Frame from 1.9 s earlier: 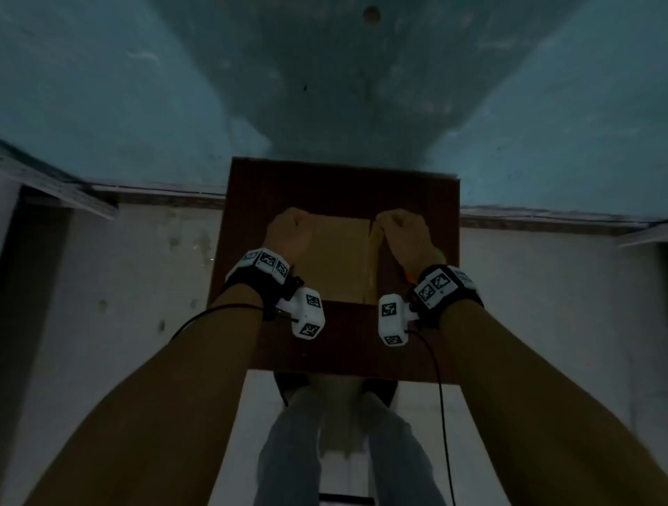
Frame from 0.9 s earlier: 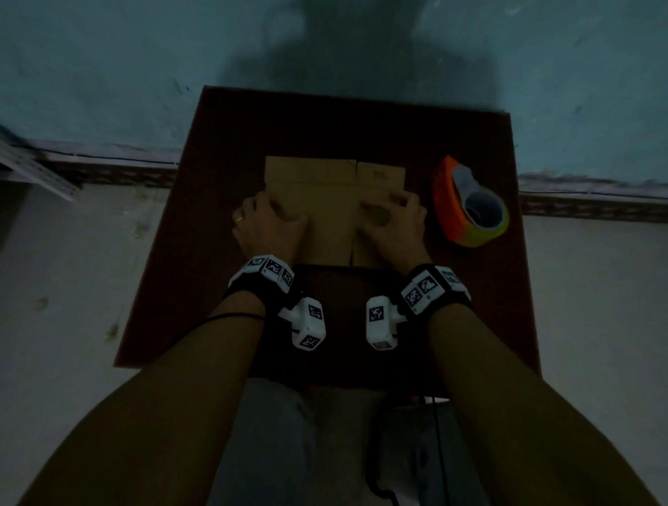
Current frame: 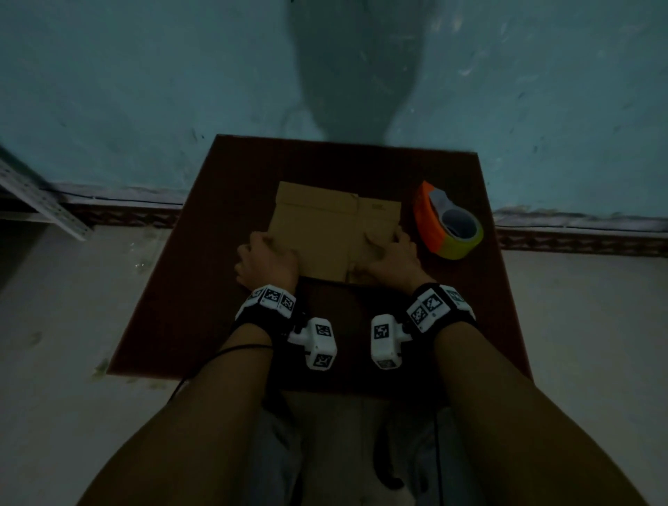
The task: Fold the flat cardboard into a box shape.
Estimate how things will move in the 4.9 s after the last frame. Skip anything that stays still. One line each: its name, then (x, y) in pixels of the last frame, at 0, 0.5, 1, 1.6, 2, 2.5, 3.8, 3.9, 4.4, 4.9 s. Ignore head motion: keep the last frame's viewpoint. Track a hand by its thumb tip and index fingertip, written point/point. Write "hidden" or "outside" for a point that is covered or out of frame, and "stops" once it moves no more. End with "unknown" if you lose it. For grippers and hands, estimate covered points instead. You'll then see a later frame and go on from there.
brown cardboard box: (334, 234) (322, 191) (332, 176) (323, 183) (325, 198) (326, 204) (329, 208) (330, 209) (336, 217) (339, 221)
orange tape cutter with tape roll: (447, 222) (447, 222) (447, 222) (447, 222) (447, 222) (447, 222) (447, 222) (447, 222) (447, 222) (435, 209)
left hand: (291, 250)/(274, 239) (276, 199)/(256, 189) (281, 175)/(277, 161) (277, 161)/(261, 142) (283, 178)/(279, 165) (294, 198)/(273, 161) (309, 182)/(299, 186) (309, 181)/(283, 177) (299, 185)/(295, 191) (295, 188)/(298, 187)
right hand: (351, 267)/(367, 232) (324, 235)/(371, 191) (376, 189)/(404, 161) (380, 167)/(388, 147) (375, 181)/(386, 160) (374, 196)/(366, 178) (360, 193)/(361, 201) (361, 196)/(367, 201) (360, 209)/(379, 188) (425, 217)/(454, 215)

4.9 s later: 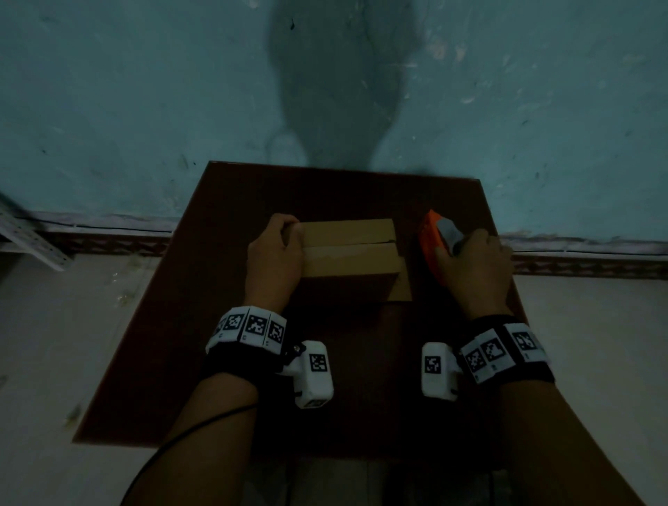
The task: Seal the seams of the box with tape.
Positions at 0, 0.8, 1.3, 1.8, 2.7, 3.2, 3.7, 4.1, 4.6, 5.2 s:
brown cardboard box: (348, 259) (346, 269) (336, 276) (334, 281) stops
orange tape cutter with tape roll: (444, 240) (367, 196) (332, 215) (308, 220) (302, 223) (290, 223) (290, 221) (297, 219) (303, 216) (300, 226)
left hand: (296, 221)/(300, 219) (302, 224)/(308, 218) (296, 209)/(311, 216) (269, 193)/(286, 206) (274, 203)/(284, 209) (264, 206)/(268, 207) (254, 198)/(265, 207) (251, 200)/(263, 208) (244, 202)/(254, 210) (286, 246)/(294, 253)
right hand: (435, 249)/(465, 247) (391, 178)/(387, 206) (358, 199)/(368, 223) (333, 201)/(347, 222) (330, 200)/(343, 221) (320, 207)/(331, 223) (327, 202)/(330, 215) (333, 204)/(338, 224) (339, 201)/(347, 224) (337, 203)/(336, 207)

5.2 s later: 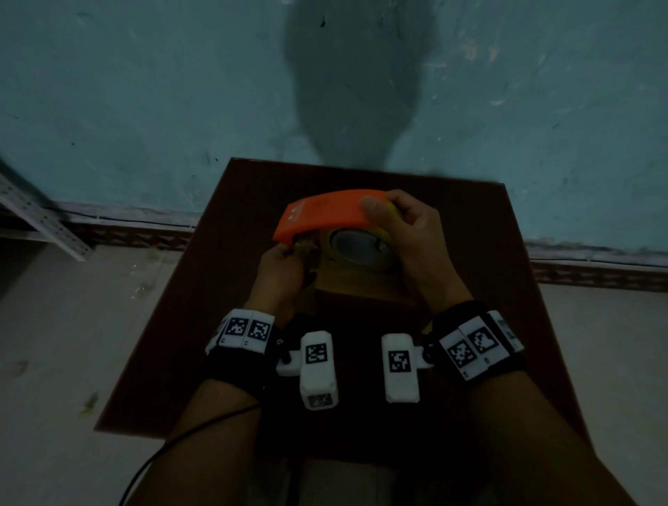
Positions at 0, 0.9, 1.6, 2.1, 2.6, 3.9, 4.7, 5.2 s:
brown cardboard box: (360, 286) (357, 290) (358, 290) (360, 289) (357, 290) (390, 294) (399, 283) (403, 281)
orange tape cutter with tape roll: (339, 224) (343, 230) (344, 230) (346, 228) (345, 230) (390, 240) (510, 254) (554, 273)
left hand: (308, 244)/(315, 252) (317, 254)/(329, 258) (321, 257)/(324, 251) (321, 255)/(326, 252) (326, 269)/(332, 255) (361, 282)/(346, 230) (365, 280)/(352, 231) (366, 276)/(356, 229)
right hand: (366, 203)/(364, 206) (375, 208)/(372, 209) (375, 206)/(373, 210) (378, 208)/(376, 210) (378, 207)/(374, 209) (418, 219)/(430, 235) (549, 232)/(560, 243) (613, 253)/(613, 263)

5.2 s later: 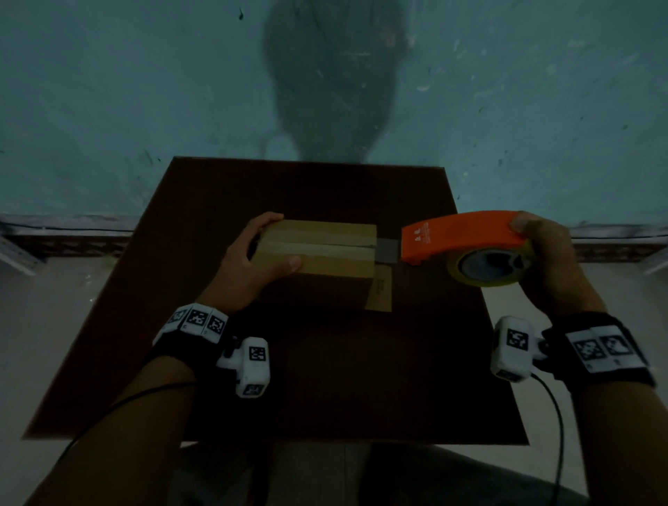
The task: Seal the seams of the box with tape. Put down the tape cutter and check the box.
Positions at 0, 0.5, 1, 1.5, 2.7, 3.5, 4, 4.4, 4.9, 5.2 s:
brown cardboard box: (318, 261) (303, 255) (300, 255) (290, 237) (255, 209) (263, 212) (272, 219) stops
orange tape cutter with tape roll: (469, 245) (448, 241) (433, 246) (387, 254) (310, 250) (359, 228) (385, 219) (390, 234) stops
left hand: (295, 262)/(283, 217) (277, 255)/(267, 209) (273, 253)/(262, 206) (259, 230)/(252, 205) (283, 219)/(264, 193) (286, 240)/(270, 194) (311, 241)/(281, 206) (250, 208)/(205, 179) (243, 208)/(208, 193) (215, 194)/(216, 218)
right hand: (515, 222)/(515, 231) (490, 218)/(487, 224) (469, 224)/(475, 237) (414, 236)/(423, 253) (317, 225)/(317, 250) (356, 214)/(360, 233) (362, 249)/(384, 236) (321, 223)/(327, 221) (294, 227)/(316, 204) (302, 226)/(324, 212)

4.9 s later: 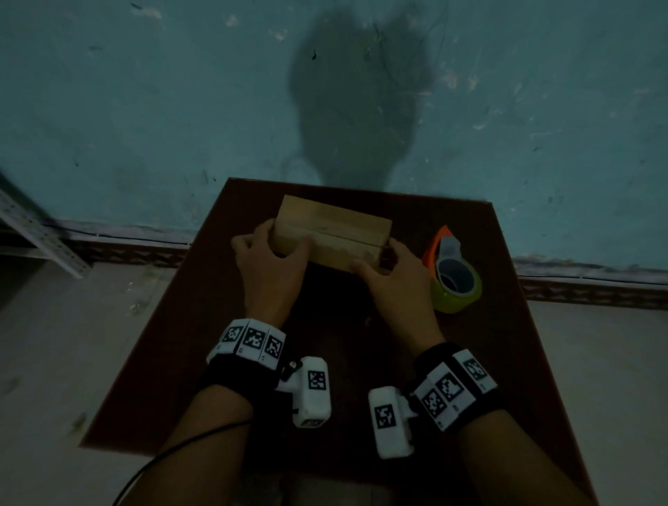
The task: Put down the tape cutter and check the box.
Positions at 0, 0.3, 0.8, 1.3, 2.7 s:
brown cardboard box: (332, 240) (332, 244) (336, 238) (347, 249) (351, 244)
left hand: (307, 234)/(272, 218) (285, 220)/(279, 242) (296, 248)/(284, 255) (284, 244)/(294, 255) (319, 254)/(310, 203)
right hand: (356, 257)/(375, 235) (363, 256)/(383, 243) (379, 256)/(378, 266) (380, 294)/(386, 269) (394, 264)/(408, 233)

